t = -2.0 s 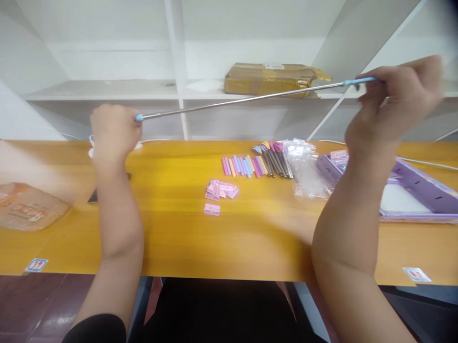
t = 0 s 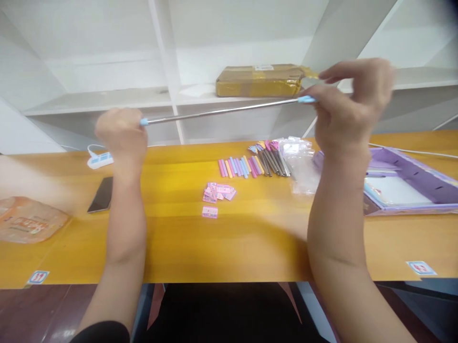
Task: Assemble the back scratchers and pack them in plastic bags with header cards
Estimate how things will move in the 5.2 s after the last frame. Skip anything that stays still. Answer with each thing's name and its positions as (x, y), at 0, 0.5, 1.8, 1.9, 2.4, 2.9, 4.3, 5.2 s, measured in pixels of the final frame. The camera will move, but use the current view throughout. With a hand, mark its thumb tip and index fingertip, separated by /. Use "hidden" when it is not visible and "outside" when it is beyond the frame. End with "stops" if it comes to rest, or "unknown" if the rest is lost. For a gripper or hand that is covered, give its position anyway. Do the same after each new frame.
blue telescopic back scratcher: (223, 111) (235, 103) (236, 98) (235, 99) (230, 105) (202, 143) (230, 115) (227, 110)
left hand: (133, 127)/(141, 131) (94, 128)/(87, 130) unknown
right hand: (302, 89)/(301, 94) (376, 89)/(362, 79) (382, 97)/(358, 77) (379, 96)/(358, 77) (327, 102)/(306, 89) (240, 147)/(220, 145) (331, 104)/(314, 99) (339, 94)/(341, 78)

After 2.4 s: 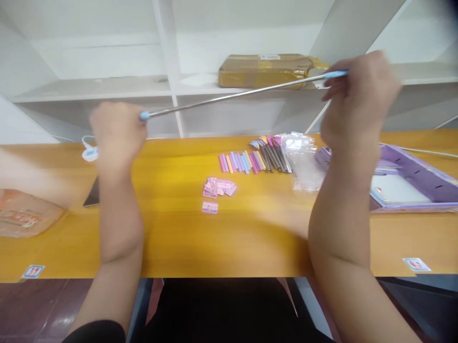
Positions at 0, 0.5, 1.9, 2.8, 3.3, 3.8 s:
blue telescopic back scratcher: (235, 95) (204, 136) (233, 106) (231, 101) (243, 100) (237, 103)
left hand: (139, 124)/(140, 128) (173, 142)/(180, 148) (120, 123)/(124, 130) (102, 123)/(111, 129) (106, 122)/(113, 126) (146, 126)/(150, 132)
right hand: (337, 94)/(316, 80) (243, 141)/(223, 139) (341, 97)/(323, 91) (350, 87)/(353, 69) (384, 97)/(381, 73) (338, 94)/(324, 86)

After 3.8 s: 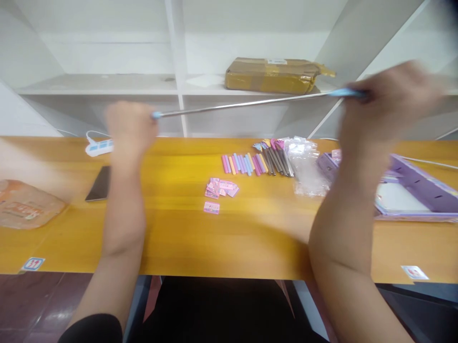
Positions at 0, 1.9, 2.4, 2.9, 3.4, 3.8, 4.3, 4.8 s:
blue telescopic back scratcher: (245, 104) (202, 136) (203, 140) (201, 134) (214, 132) (215, 135) (217, 134) (234, 127)
clear plastic bag: hidden (309, 178) (319, 147) (334, 97) (290, 97) (314, 164) (318, 93) (236, 80)
left hand: (153, 123)/(155, 129) (185, 143)/(187, 149) (186, 145)/(187, 151) (200, 142)/(199, 137) (216, 144)/(215, 150) (214, 148)/(213, 154) (222, 146)/(220, 151) (244, 144)/(235, 151)
right hand: (345, 100)/(331, 91) (306, 165)/(314, 169) unknown

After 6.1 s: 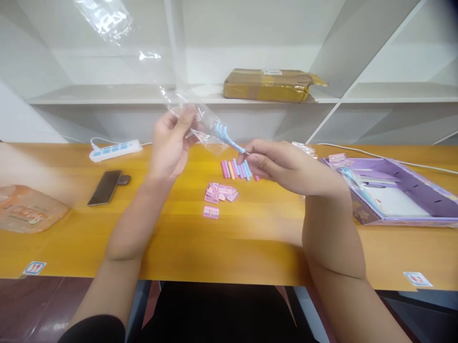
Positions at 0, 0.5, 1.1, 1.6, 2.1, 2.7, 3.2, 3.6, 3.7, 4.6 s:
blue telescopic back scratcher: (248, 154) (245, 159) (249, 155) (244, 155) (234, 139) (233, 140) (229, 141) (211, 127) (212, 127) (189, 120)
clear plastic bag: (150, 65) (159, 70) (167, 60) (154, 76) (112, 73) (124, 87) (146, 98) (132, 96) (134, 97) (156, 99)
left hand: (196, 98)/(191, 120) (200, 96)/(195, 121) (226, 123)/(215, 126) (240, 150)/(235, 151) (203, 102)/(195, 118) (224, 128)/(220, 131) (238, 143)/(230, 147) (219, 121)/(216, 127) (217, 119)/(215, 125) (236, 139)/(230, 144)
right hand: (242, 157)/(247, 172) (243, 155)/(234, 170) (231, 166)/(220, 140) (222, 174)/(215, 147) (236, 154)/(241, 165) (236, 154)/(243, 165) (231, 158)/(238, 170) (246, 155)/(255, 161) (250, 149)/(262, 160) (235, 151)/(245, 150)

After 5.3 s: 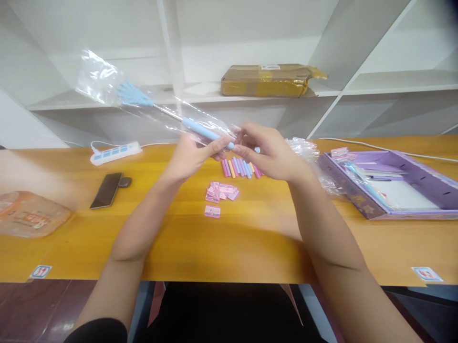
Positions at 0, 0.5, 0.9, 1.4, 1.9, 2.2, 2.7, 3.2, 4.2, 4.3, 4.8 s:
blue telescopic back scratcher: (177, 118) (169, 115) (177, 115) (190, 119) (193, 117) (190, 119) (192, 121) (194, 115) (198, 167) (198, 175) (196, 201)
clear plastic bag: (154, 105) (150, 107) (167, 111) (176, 107) (175, 100) (165, 101) (164, 97) (180, 98) (194, 145) (194, 156) (193, 183)
left hand: (236, 138)/(228, 145) (229, 127)/(217, 136) (228, 129)/(217, 135) (239, 148)/(227, 153) (236, 138)/(230, 159) (246, 155)/(234, 160) (239, 173)/(234, 160) (236, 165)/(226, 147) (197, 123)/(184, 121) (197, 127)/(187, 126) (208, 149)/(200, 154)
right hand: (228, 147)/(240, 150) (234, 142)/(249, 159) (241, 151)/(251, 127) (231, 153)/(239, 149) (229, 157)/(233, 155) (229, 152)/(235, 155) (228, 167)/(236, 148) (227, 160)/(240, 167) (204, 205)/(210, 201) (201, 213)/(206, 208) (207, 223)/(207, 221)

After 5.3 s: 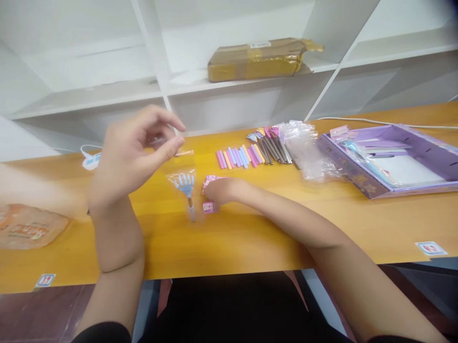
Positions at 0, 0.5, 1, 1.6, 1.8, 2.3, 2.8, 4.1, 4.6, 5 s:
blue telescopic back scratcher: (190, 201) (184, 203) (186, 209) (186, 211) (187, 209) (187, 205) (191, 208) (188, 205) (188, 205) (190, 202)
pink header card: (208, 207) (211, 129) (192, 151) (189, 153) (189, 153) (178, 162) (181, 161) (174, 171) (178, 170) (181, 166)
left hand: (187, 142)/(181, 134) (187, 144)/(180, 130) (195, 147)/(187, 132) (195, 149)/(189, 133) (196, 149)/(188, 131) (197, 152)/(188, 128) (195, 145)/(190, 128) (199, 144)/(189, 124) (198, 143)/(189, 124) (196, 145)/(185, 125)
right hand: (212, 210)/(213, 202) (215, 135)/(219, 150) (212, 148)/(199, 155) (205, 154)/(204, 148) (203, 155)/(205, 150) (200, 157)/(199, 158) (210, 154)/(193, 155) (207, 165)/(189, 167) (203, 163)/(197, 163) (192, 171)/(210, 170)

